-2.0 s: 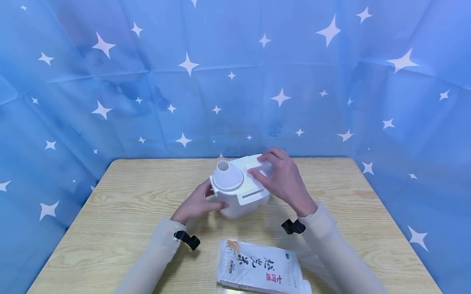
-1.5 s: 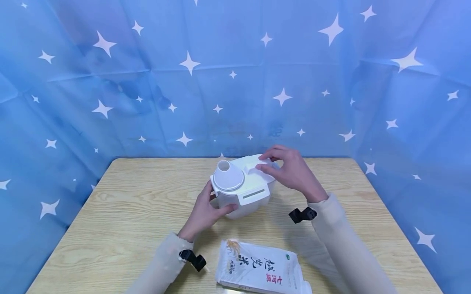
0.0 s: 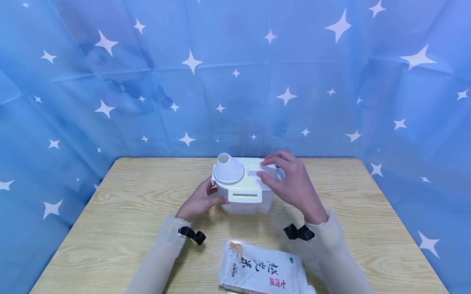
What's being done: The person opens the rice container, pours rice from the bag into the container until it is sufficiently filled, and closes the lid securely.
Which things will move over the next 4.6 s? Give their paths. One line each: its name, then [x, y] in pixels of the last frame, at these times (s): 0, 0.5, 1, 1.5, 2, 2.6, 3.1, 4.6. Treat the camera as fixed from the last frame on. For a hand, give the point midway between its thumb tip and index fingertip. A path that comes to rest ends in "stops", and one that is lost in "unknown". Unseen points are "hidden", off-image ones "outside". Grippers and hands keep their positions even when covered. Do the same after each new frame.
left hand: [234, 186] [234, 186] [234, 186] [234, 186] [234, 187] [234, 186] [234, 186] [232, 174]
right hand: [266, 171] [251, 187] [248, 194] [248, 193] [249, 193] [249, 192] [250, 193] [270, 170]

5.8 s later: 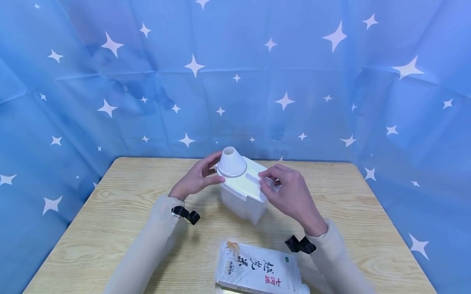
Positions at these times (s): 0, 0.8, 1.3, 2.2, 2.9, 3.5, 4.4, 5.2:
left hand: [232, 165] [237, 187] [240, 187] [236, 185] stops
right hand: [267, 181] [265, 169] [266, 169] [262, 177] [259, 183] [259, 181] [246, 198] [248, 196]

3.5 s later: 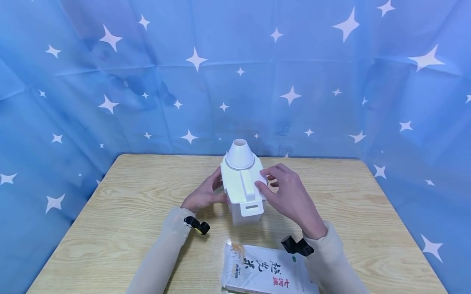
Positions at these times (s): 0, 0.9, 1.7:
right hand: [264, 181] [250, 199] [252, 196]

